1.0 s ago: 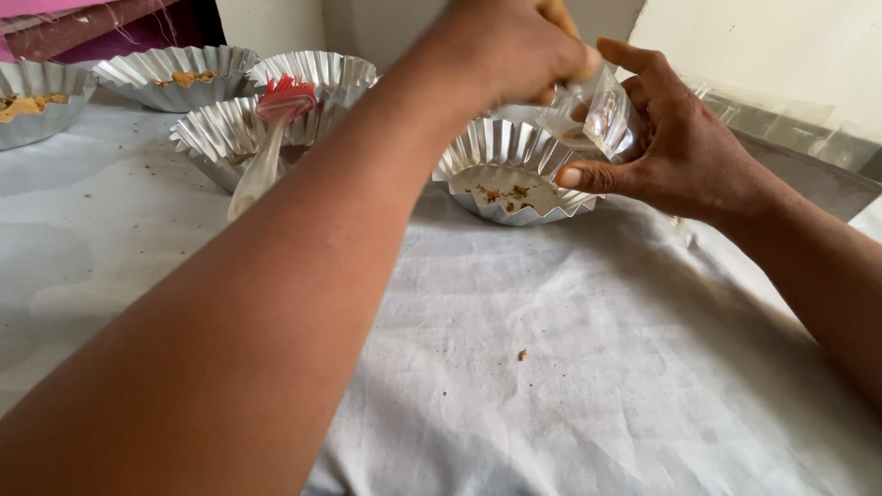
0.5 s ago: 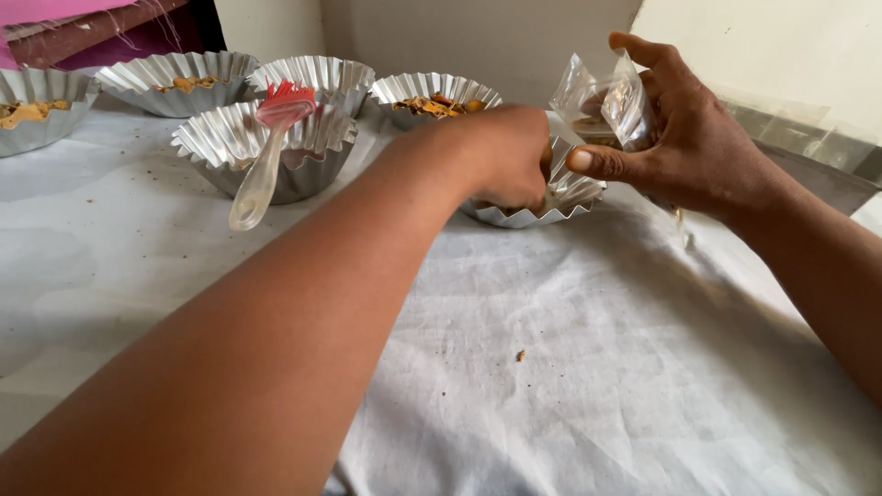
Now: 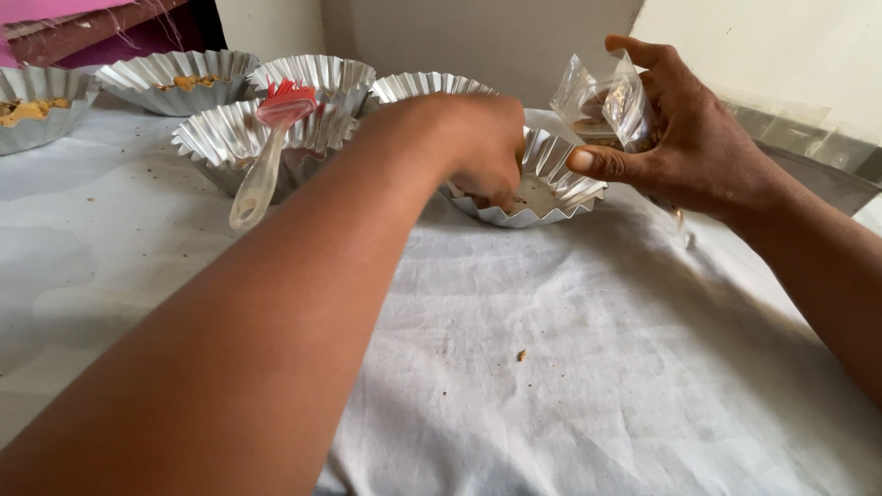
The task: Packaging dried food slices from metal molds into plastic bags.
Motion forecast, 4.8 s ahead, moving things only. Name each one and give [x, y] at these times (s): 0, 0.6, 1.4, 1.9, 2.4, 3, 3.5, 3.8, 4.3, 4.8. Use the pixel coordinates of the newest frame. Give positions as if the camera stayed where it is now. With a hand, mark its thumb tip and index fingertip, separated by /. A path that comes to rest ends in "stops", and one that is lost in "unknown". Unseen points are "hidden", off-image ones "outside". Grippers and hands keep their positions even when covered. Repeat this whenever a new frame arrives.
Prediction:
clear plastic bag of dried slices: [615, 113] [621, 112] [618, 134] [600, 82] [745, 59] [794, 46] [769, 41] [645, 63] [632, 88] [628, 103]
left hand: [501, 205]/[485, 196] [482, 89]/[510, 94] [667, 67]/[561, 113] outside/[578, 10] [594, 101]/[588, 113] [647, 197]/[693, 158] [638, 21]/[640, 1] unknown
right hand: [577, 162]/[608, 42] [579, 168]/[607, 44] [570, 189]/[630, 1] [641, 153]/outside [715, 26]/[741, 46] outside/[800, 23] [729, 11]/[760, 26] [607, 111]/[628, 50] [588, 126]/[619, 68] [646, 38]/[631, 81]

